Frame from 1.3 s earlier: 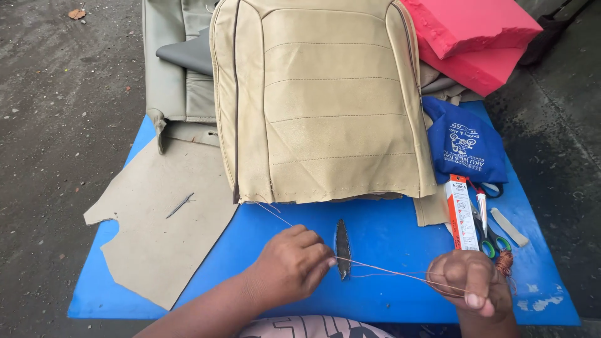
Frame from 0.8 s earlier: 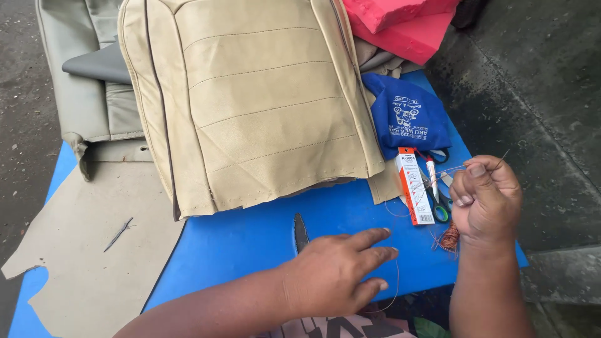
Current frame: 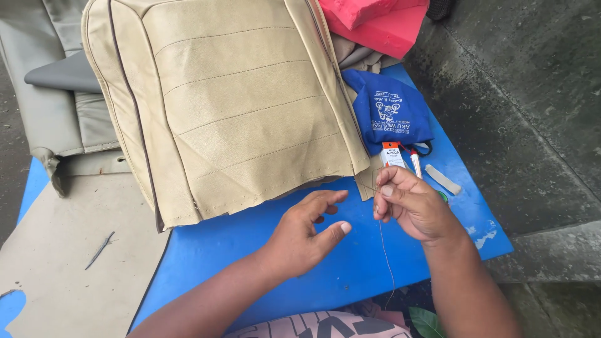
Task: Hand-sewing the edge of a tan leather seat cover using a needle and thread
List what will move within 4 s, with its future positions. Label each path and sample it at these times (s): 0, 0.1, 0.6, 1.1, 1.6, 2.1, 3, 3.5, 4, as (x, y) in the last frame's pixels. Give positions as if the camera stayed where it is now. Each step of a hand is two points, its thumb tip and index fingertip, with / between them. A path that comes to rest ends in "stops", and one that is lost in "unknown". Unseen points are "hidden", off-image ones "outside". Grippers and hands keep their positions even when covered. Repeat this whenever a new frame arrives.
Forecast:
red foam block: hidden hidden hidden hidden hidden hidden hidden (266, 184) (294, 200)
needle with orange thread: (378, 195) (367, 201) (331, 190) (335, 191) (317, 174) (318, 189) (429, 170) (402, 188) (402, 188)
left hand: (345, 227)/(347, 197) (358, 212)/(359, 196) (297, 178)/(310, 178) (306, 182)/(318, 184) (266, 165)/(281, 164) (278, 173)/(292, 174) (313, 201)/(318, 183) (228, 166)/(234, 152) (270, 181)/(273, 171)
right hand: (383, 186)/(379, 181) (369, 198)/(365, 193) (372, 210)/(357, 195) (361, 204)/(359, 187) (405, 184)/(402, 188) (381, 193)/(386, 158) (437, 157)/(435, 154) (318, 210)/(312, 195) (304, 149)/(313, 156)

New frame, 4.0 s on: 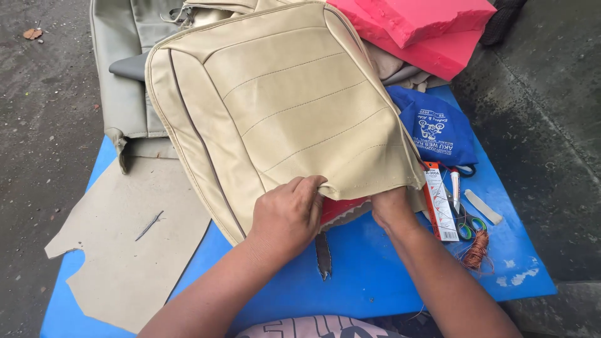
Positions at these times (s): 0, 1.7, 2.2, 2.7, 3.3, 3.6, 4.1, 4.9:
tan leather seat cover: (286, 113) (307, 188) (319, 184) (312, 183) (275, 176) (267, 171) (244, 167) (237, 137)
red foam block: (340, 207) hidden hidden hidden (507, 219) (536, 155) (339, 37) (371, 47)
left hand: (317, 185)/(320, 177) (175, 97)/(166, 100) (183, 93)/(172, 94) (169, 89)/(166, 92) (139, 94)/(136, 100) (180, 104)/(145, 86) (300, 272)/(306, 226) (139, 187)/(162, 181)

